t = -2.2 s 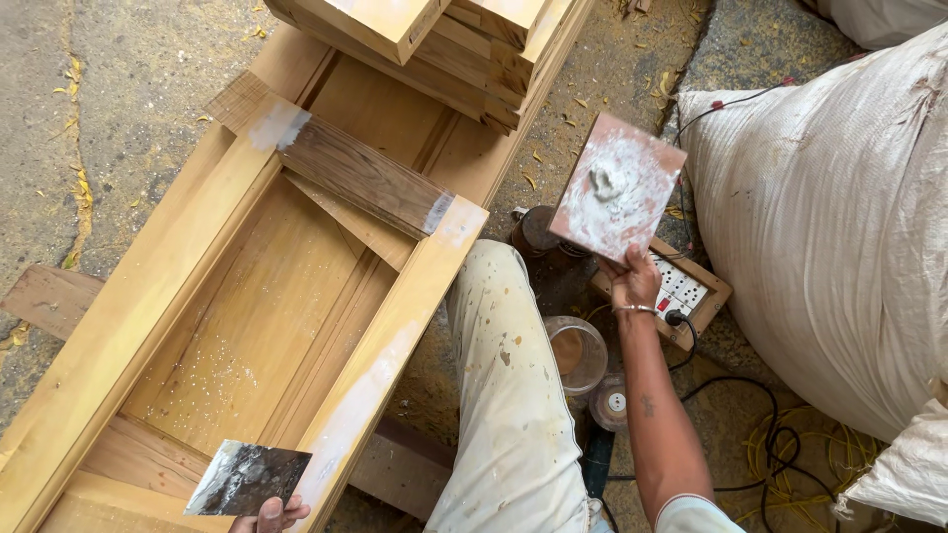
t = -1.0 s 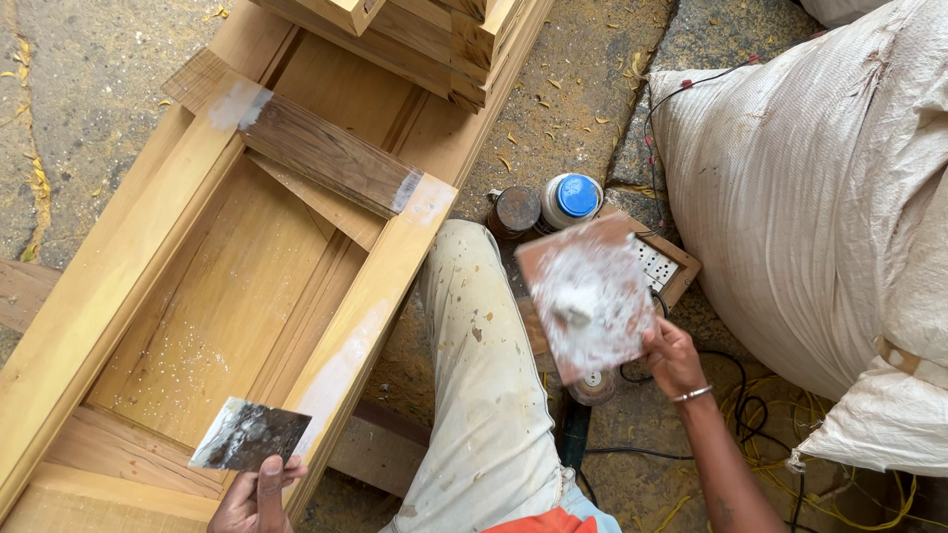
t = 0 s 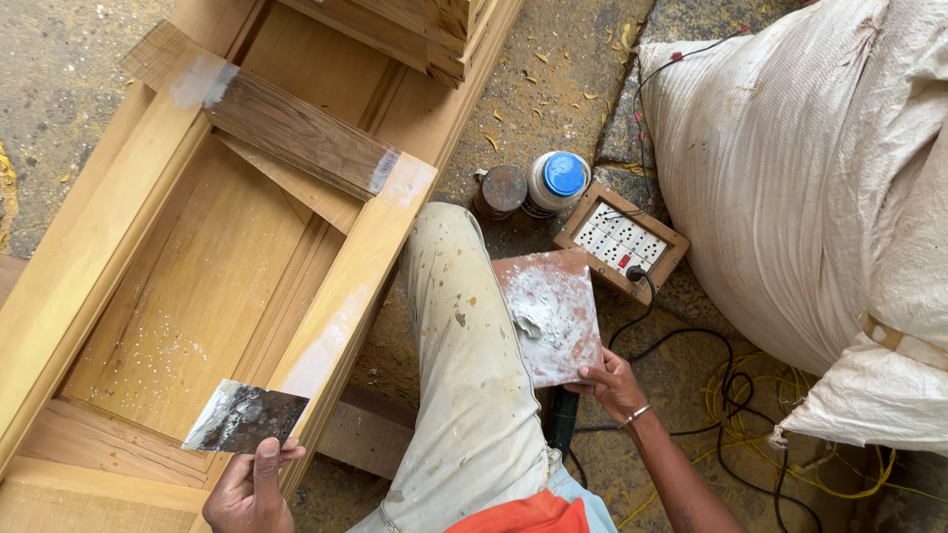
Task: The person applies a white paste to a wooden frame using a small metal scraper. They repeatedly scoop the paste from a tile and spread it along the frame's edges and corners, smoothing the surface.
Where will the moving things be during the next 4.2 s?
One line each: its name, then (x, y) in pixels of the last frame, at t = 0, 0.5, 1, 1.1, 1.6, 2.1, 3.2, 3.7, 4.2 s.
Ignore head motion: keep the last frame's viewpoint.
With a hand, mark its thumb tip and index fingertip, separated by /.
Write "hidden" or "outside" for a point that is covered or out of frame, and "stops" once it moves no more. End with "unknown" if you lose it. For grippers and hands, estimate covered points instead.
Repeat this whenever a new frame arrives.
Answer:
reddish tile with white paste: (550, 317) (567, 290) (541, 67) (511, 84) (260, 306) (182, 331) stops
small metal scraper: (244, 417) (231, 420) (244, 413) (237, 411) (190, 499) outside (285, 320) (269, 333) (151, 495)
long rectangular wooden frame: (52, 303) (52, 303) (52, 303) (52, 303) (52, 303) (52, 303) (52, 303) outside (14, 415)
left hand: (269, 439)/(285, 450) (252, 447)/(272, 452) (261, 430)/(277, 426) (257, 431)/(273, 427) (217, 521)/(237, 506) outside outside outside outside
right hand: (582, 367)/(578, 344) (602, 333)/(595, 308) (596, 169)/(584, 141) (570, 188)/(562, 157) (344, 331)/(345, 319) (219, 377)/(224, 379) (289, 331)/(286, 308) (242, 356)/(224, 344) (155, 494)/(138, 489)

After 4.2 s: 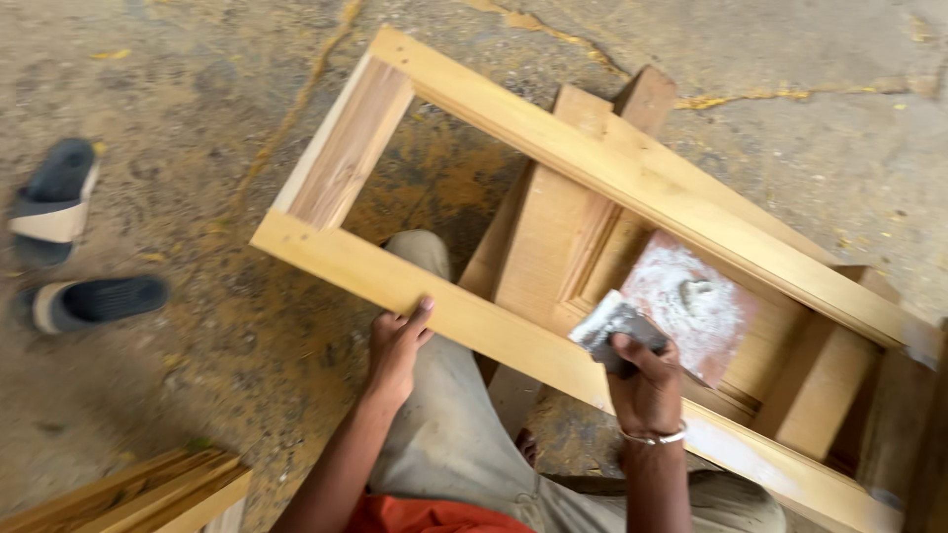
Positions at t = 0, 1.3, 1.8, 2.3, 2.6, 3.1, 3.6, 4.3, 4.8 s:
small metal scraper: (616, 332) (691, 300) (693, 301) (563, 234) (338, 256) (354, 247) (340, 265) (342, 235) (327, 267)
long rectangular wooden frame: (652, 190) (646, 188) (646, 188) (666, 217) (640, 220) (628, 223) (645, 222) (629, 224) (609, 230)
left hand: (427, 303)/(430, 300) (277, 240)/(280, 259) (267, 216)/(299, 221) (278, 260)/(327, 243) (290, 271)/(330, 254) (290, 278)/(337, 256) (331, 289)/(369, 261) (322, 299)/(359, 273) (303, 286)/(341, 259)
right hand: (620, 338)/(627, 325) (693, 310)/(687, 305) (695, 310)/(695, 302) (567, 241)/(560, 227) (369, 269)/(326, 262) (363, 255)/(363, 254) (346, 277)/(355, 282) (347, 251)/(344, 252) (338, 275)/(331, 270)

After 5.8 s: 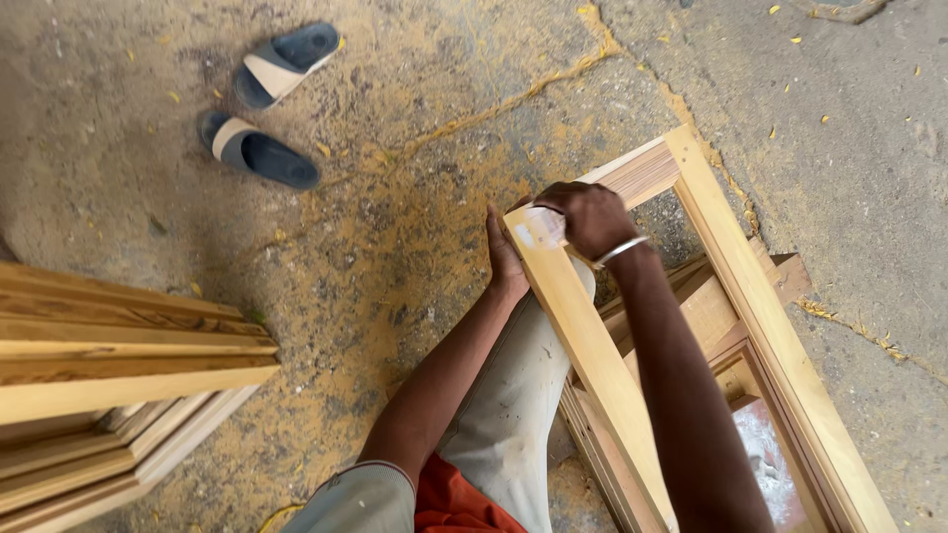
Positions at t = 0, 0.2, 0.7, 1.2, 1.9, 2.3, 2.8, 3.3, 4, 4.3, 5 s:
small metal scraper: (545, 206) (551, 222) (642, 196) (650, 180) (600, 182) (574, 182) (566, 186) (557, 190) (566, 243) (682, 288) (744, 391)
long rectangular wooden frame: (785, 343) (779, 340) (799, 378) (802, 376) (797, 361) (793, 354) (795, 353) (789, 348) (794, 330) (797, 339) (847, 371)
left hand: (488, 209)/(530, 201) (488, 211)/(530, 201) (496, 209)/(534, 203) (497, 213)/(534, 205) (493, 213)/(531, 204) (497, 208)/(535, 196) (499, 210)/(530, 201) (494, 206)/(532, 199) (497, 191)/(533, 179) (505, 193)/(516, 189) (749, 434)/(750, 396)
right hand: (562, 214)/(538, 203) (563, 229)/(541, 222) (647, 205)/(627, 188) (656, 191)/(641, 185) (544, 224)/(553, 222) (569, 188)/(579, 182) (528, 199)/(545, 198) (571, 197)/(554, 191) (602, 244)/(560, 241) (702, 308)/(694, 287) (733, 397)/(731, 380)

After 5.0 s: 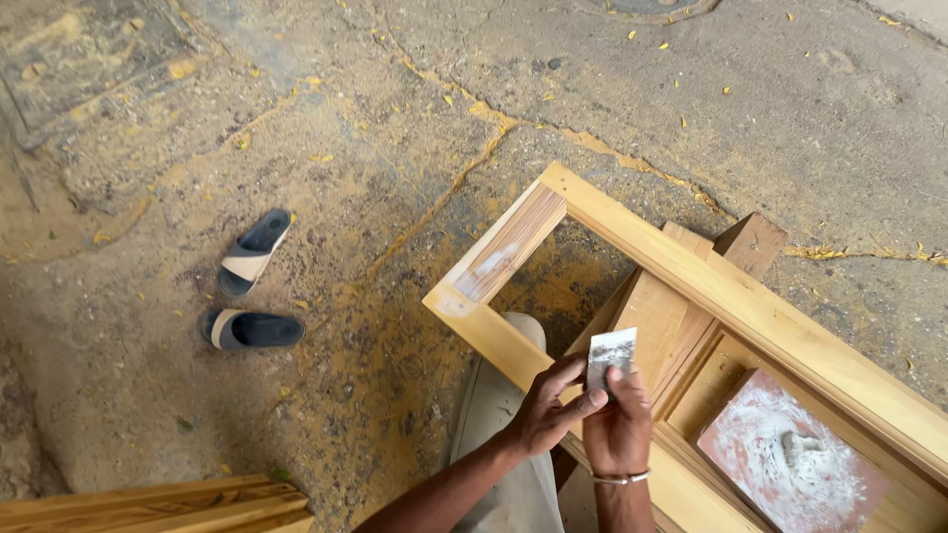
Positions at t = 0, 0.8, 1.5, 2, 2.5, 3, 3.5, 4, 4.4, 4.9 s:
small metal scraper: (610, 360) (550, 151) (547, 151) (556, 145) (544, 126) (536, 137) (541, 144) (549, 153) (555, 160) (557, 160)
left hand: (595, 396)/(609, 362) (536, 145)/(548, 146) (524, 151)/(545, 152) (552, 133)/(563, 144) (540, 113)/(551, 118) (526, 129)/(544, 129) (531, 137)/(547, 139) (537, 136)/(554, 150) (554, 146)/(563, 155) (545, 153)/(558, 162)
right hand: (619, 372)/(616, 356) (617, 308)/(620, 305) (622, 294)/(624, 291) (623, 298)/(624, 296) (622, 302)/(624, 295) (617, 303)/(619, 299) stops

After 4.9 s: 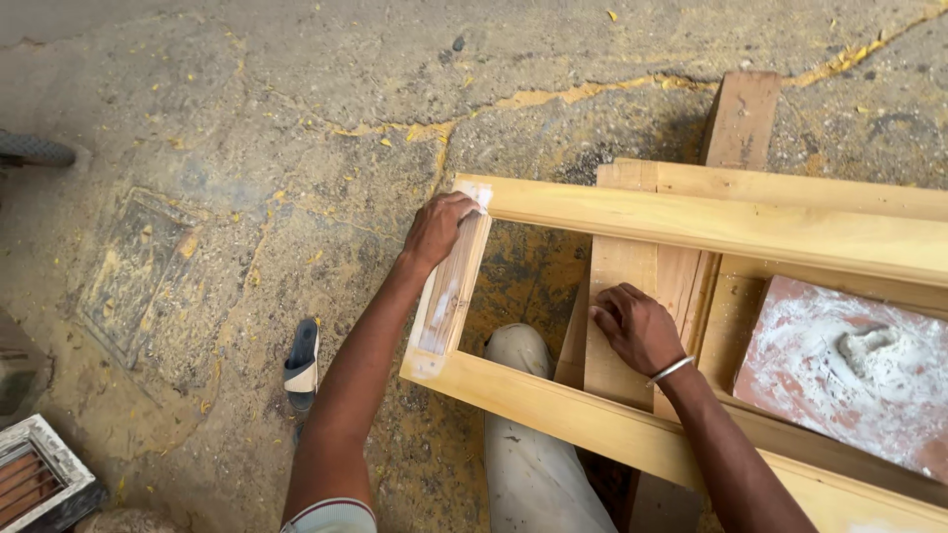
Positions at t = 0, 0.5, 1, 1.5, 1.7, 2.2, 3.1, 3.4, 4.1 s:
small metal scraper: (472, 207) (449, 182) (440, 199) (444, 204) (445, 206) (453, 203) (439, 173) (429, 181) (395, 197)
left hand: (456, 211)/(476, 208) (432, 192)/(453, 177) (442, 180)/(433, 172) (444, 183)/(439, 179) (445, 181)/(439, 175) (454, 183)/(447, 180) (428, 180)/(440, 176) (425, 185)/(430, 169) (390, 198)/(389, 189)
right hand: (596, 310)/(603, 306) (595, 313)/(601, 308) (593, 312)/(601, 306) (587, 308)/(598, 304) (587, 309)/(599, 306) (583, 306)/(595, 300) (586, 302)/(597, 295) (588, 304)/(595, 296) (575, 305)/(584, 306)

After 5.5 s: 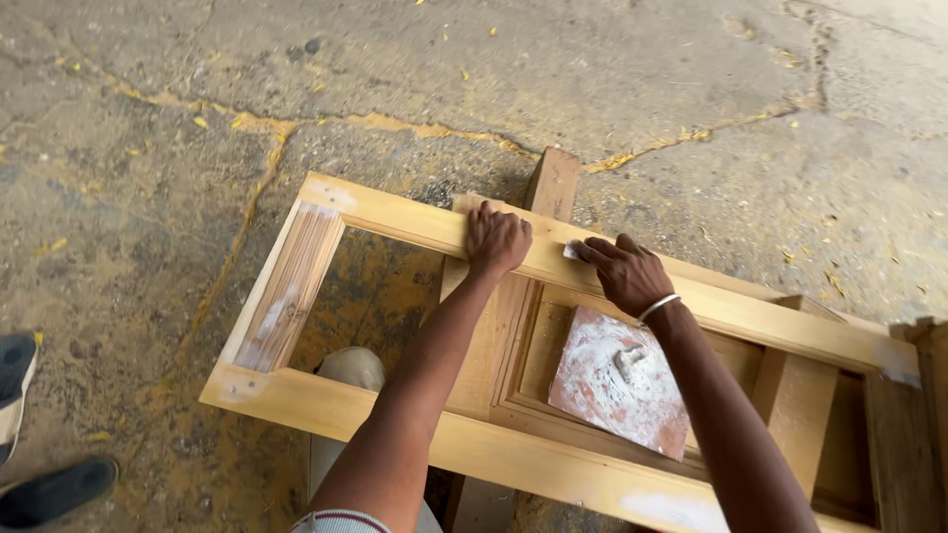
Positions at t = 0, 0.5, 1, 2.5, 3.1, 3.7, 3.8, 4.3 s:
small metal scraper: (578, 250) (594, 246) (548, 236) (598, 248) (613, 251) (536, 228) (579, 231) (582, 227)
long rectangular wooden frame: (592, 269) (577, 270) (569, 264) (569, 267) (562, 271) (574, 267) (564, 266) (561, 266)
left hand: (522, 221)/(507, 243) (515, 220)/(504, 239) (517, 207)/(519, 199) (507, 219)/(502, 203) (502, 223)/(497, 208) (497, 214)/(501, 217) (501, 209)/(499, 206) (496, 210)/(497, 208)
right hand: (600, 266)/(575, 243) (615, 243)/(622, 232) (565, 247)/(558, 237) (603, 250)/(602, 248) (610, 246)/(616, 258) (539, 218)/(545, 234) (581, 222)/(579, 246) (585, 222)/(580, 246)

